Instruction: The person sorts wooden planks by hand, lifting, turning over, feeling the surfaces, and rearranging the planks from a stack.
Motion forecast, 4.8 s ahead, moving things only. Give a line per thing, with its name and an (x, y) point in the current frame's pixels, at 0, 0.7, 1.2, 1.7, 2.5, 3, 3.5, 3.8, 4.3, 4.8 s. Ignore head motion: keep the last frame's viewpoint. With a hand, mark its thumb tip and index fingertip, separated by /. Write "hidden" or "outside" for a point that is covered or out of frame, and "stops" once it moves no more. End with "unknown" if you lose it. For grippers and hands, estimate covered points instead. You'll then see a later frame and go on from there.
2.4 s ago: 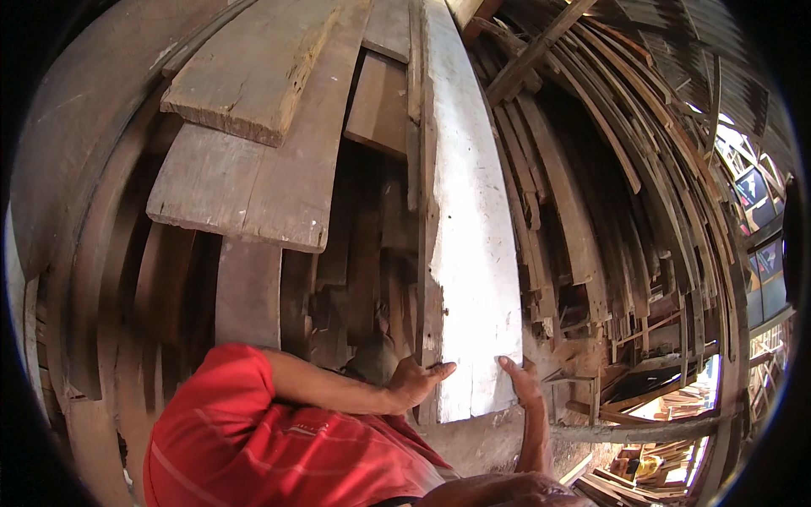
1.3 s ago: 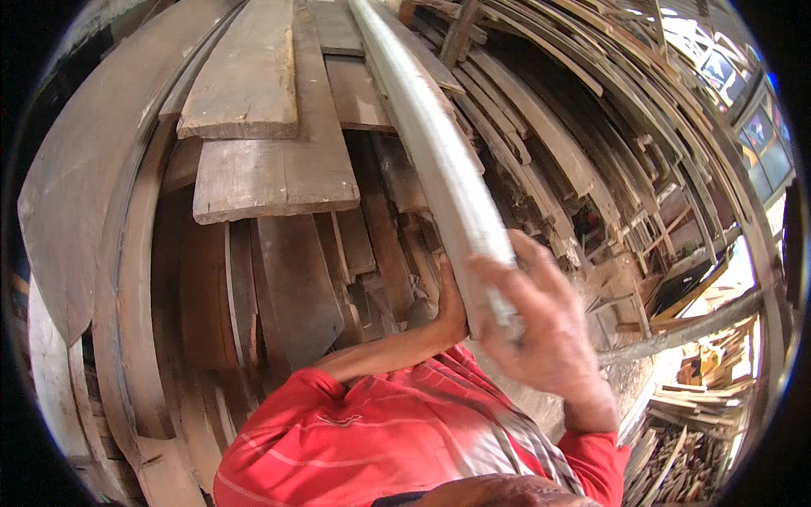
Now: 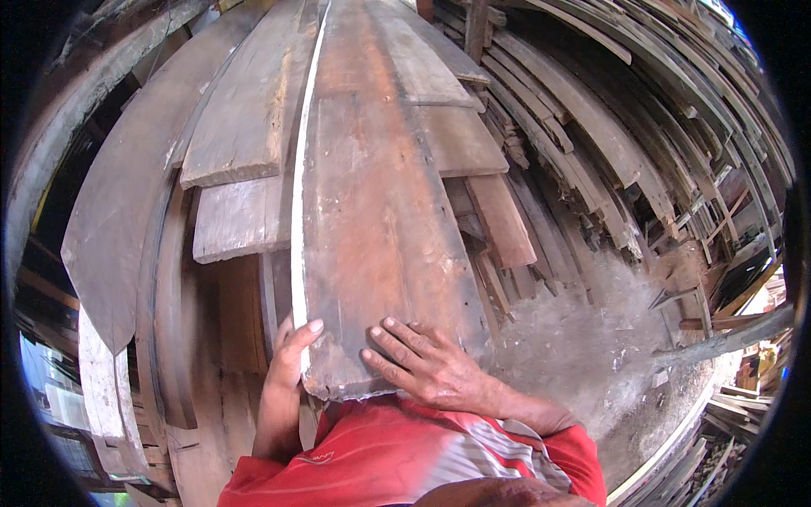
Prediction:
wide reddish-brown plank with one white-painted face: (374, 203) (380, 238) (373, 183) (369, 184) (369, 173) (356, 158) stops
left hand: (314, 328)/(323, 306) (305, 331)/(316, 316) (308, 275)/(323, 274) (301, 294)/(315, 294) (190, 217)/(177, 232) (229, 178)/(202, 180) (194, 202)/(173, 209) (176, 224)/(159, 237) (170, 231)/(156, 243) (165, 251)/(153, 267)
right hand: (399, 385)/(373, 350) (491, 317)/(486, 299) (476, 275)/(466, 258) (474, 282)/(462, 266) (472, 291)/(468, 265) (472, 263)/(479, 259) (502, 253)/(502, 245) (497, 167)/(499, 164) (472, 142)/(477, 148) (473, 148)/(478, 155)

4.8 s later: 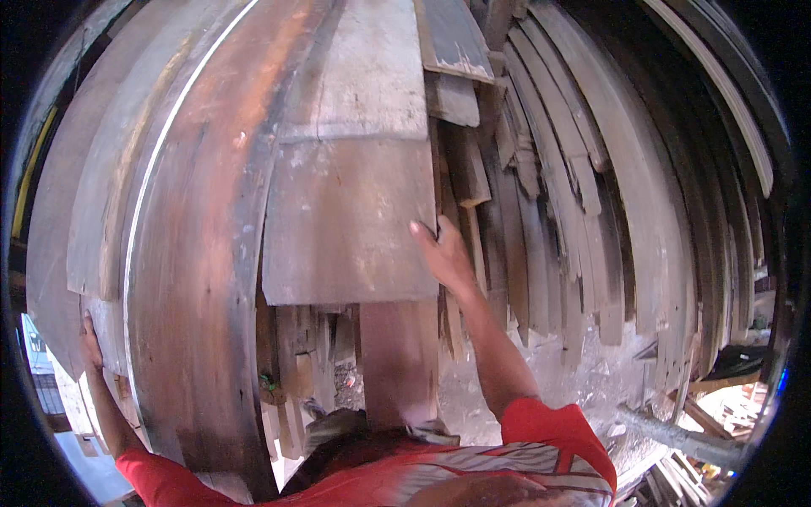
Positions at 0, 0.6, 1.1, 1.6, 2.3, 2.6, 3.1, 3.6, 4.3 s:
grey plank with tan edge and split end: (451, 35) (454, 27) (446, 11) (439, 13) (449, 26) (449, 26) (451, 19) hidden hidden
left hand: (86, 312)/(86, 313) (85, 322)/(89, 323) (83, 324)/(87, 326) (87, 339)/(85, 343) (82, 362)/(80, 366) (76, 355)/(78, 358) (80, 357)/(77, 356) (73, 348)/(68, 343) (77, 320)/(84, 329)
right hand: (415, 223)/(433, 220) (472, 60)/(466, 63) (473, 61)/(470, 63) (495, 58)/(514, 73) (487, 52)/(496, 73) (486, 40)/(493, 59) (495, 42)/(508, 60) (494, 80)/(507, 92) (494, 135)/(505, 145)

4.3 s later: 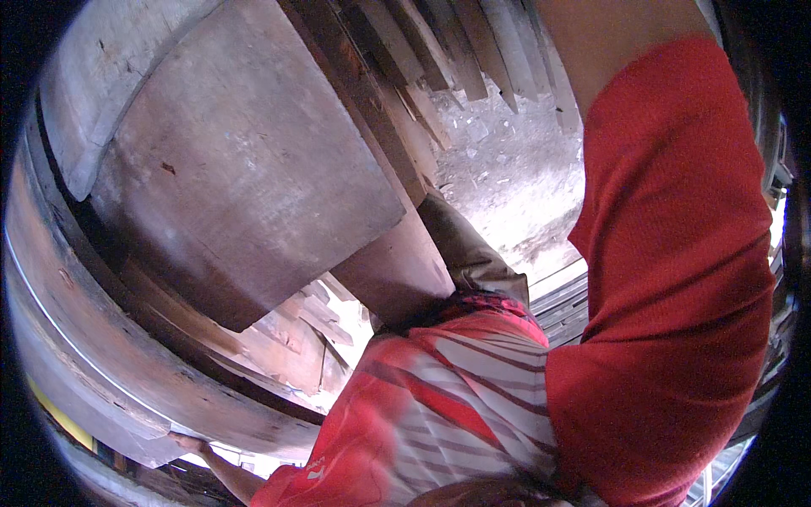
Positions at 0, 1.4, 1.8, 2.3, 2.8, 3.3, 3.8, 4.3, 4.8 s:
left hand: (165, 432)/(171, 423) (175, 433)/(175, 425) (170, 426)/(168, 418) (171, 412)/(174, 406) (176, 413)/(179, 416) (175, 408)/(179, 410) (182, 412)/(185, 413) (125, 386)/(112, 325) unknown

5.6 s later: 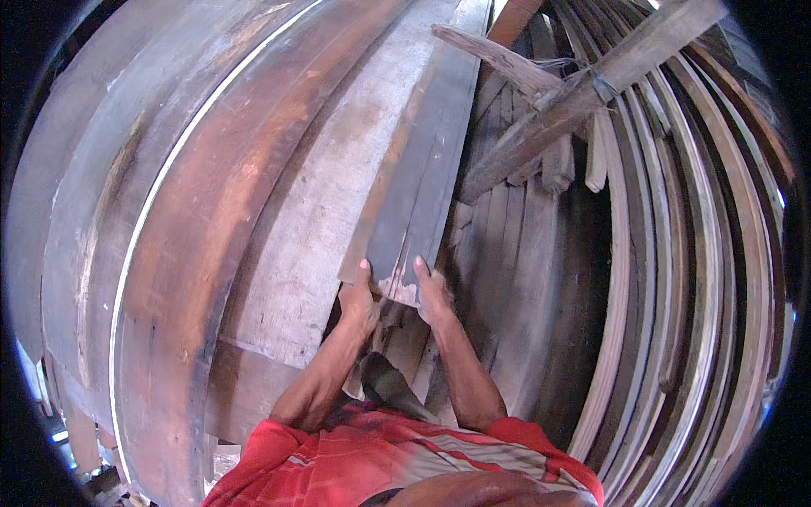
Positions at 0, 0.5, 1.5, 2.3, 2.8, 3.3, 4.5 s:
grey plank with tan edge and split end: (418, 171) (413, 142) (326, 202) (290, 284) (300, 314) (224, 384) (221, 392)
left hand: (362, 263)/(367, 262) (353, 228)/(362, 228) (241, 352)/(252, 350) (239, 423)/(237, 407) (249, 425)/(246, 411) (161, 482)/(166, 472) (144, 408)/(124, 382)
right hand: (418, 260)/(412, 266) (428, 226)/(413, 231) (357, 238)/(344, 243) (335, 284)/(325, 276) (361, 219)/(344, 218) (261, 354)/(258, 342) (243, 399)/(229, 387)

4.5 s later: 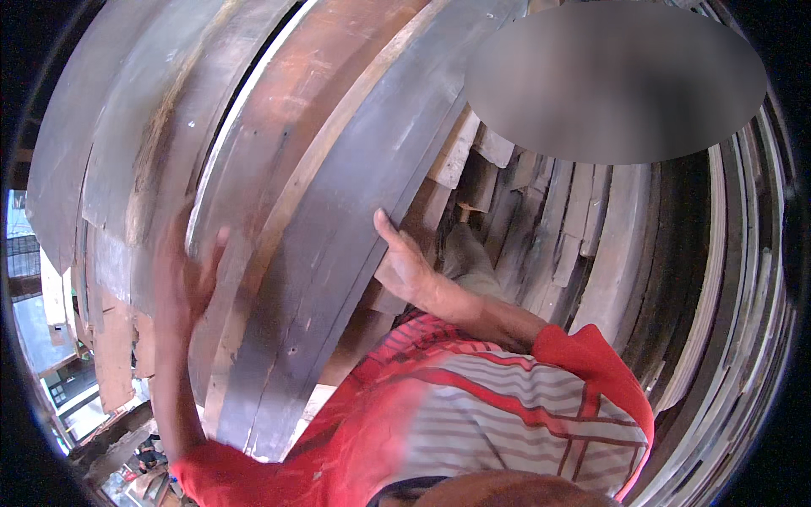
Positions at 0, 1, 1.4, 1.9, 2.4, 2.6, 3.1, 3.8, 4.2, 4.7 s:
grey plank with tan edge and split end: (342, 215) (342, 210) (339, 281) (332, 280) (291, 340) (287, 369) (264, 343) (259, 384) (253, 386) (331, 201)
left hand: (223, 232)/(201, 203) (264, 341)/(243, 315) (288, 427)/(270, 399) (274, 431)/(258, 409) (246, 495)/(239, 502) (305, 427)/(307, 406) (296, 311)/(280, 301) (234, 402)/(201, 400) (341, 339)/(273, 318) (300, 292)/(238, 266)
right hand: (377, 217)/(349, 215) (497, 144)/(504, 135) (458, 116)/(425, 82) (439, 113)/(415, 97) (339, 279)/(311, 273) (343, 268)/(303, 263) (420, 117)/(392, 79) (289, 238)/(273, 216) (238, 215)/(234, 198) (485, 117)/(494, 119)

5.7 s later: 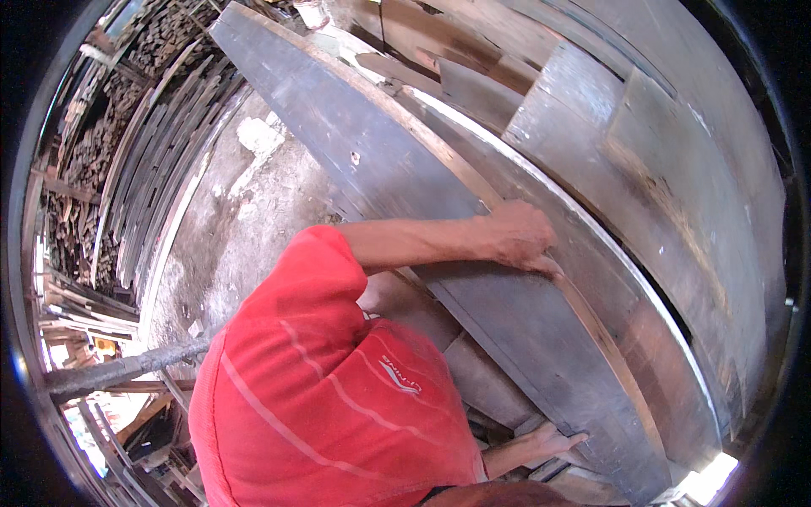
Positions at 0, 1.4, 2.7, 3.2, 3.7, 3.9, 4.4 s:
grey plank with tan edge and split end: (437, 222) (443, 222) (681, 324) (515, 236) (478, 243) (444, 231) (357, 131)
left hand: (556, 278)/(532, 245) (429, 279)/(482, 279) (422, 266)/(458, 227) (443, 263)/(484, 255) (449, 332)/(460, 274) (394, 247)/(390, 200) (405, 217)/(329, 144)
right hand: (594, 436)/(585, 419) (646, 462)/(662, 440) (656, 407)/(690, 401) unknown

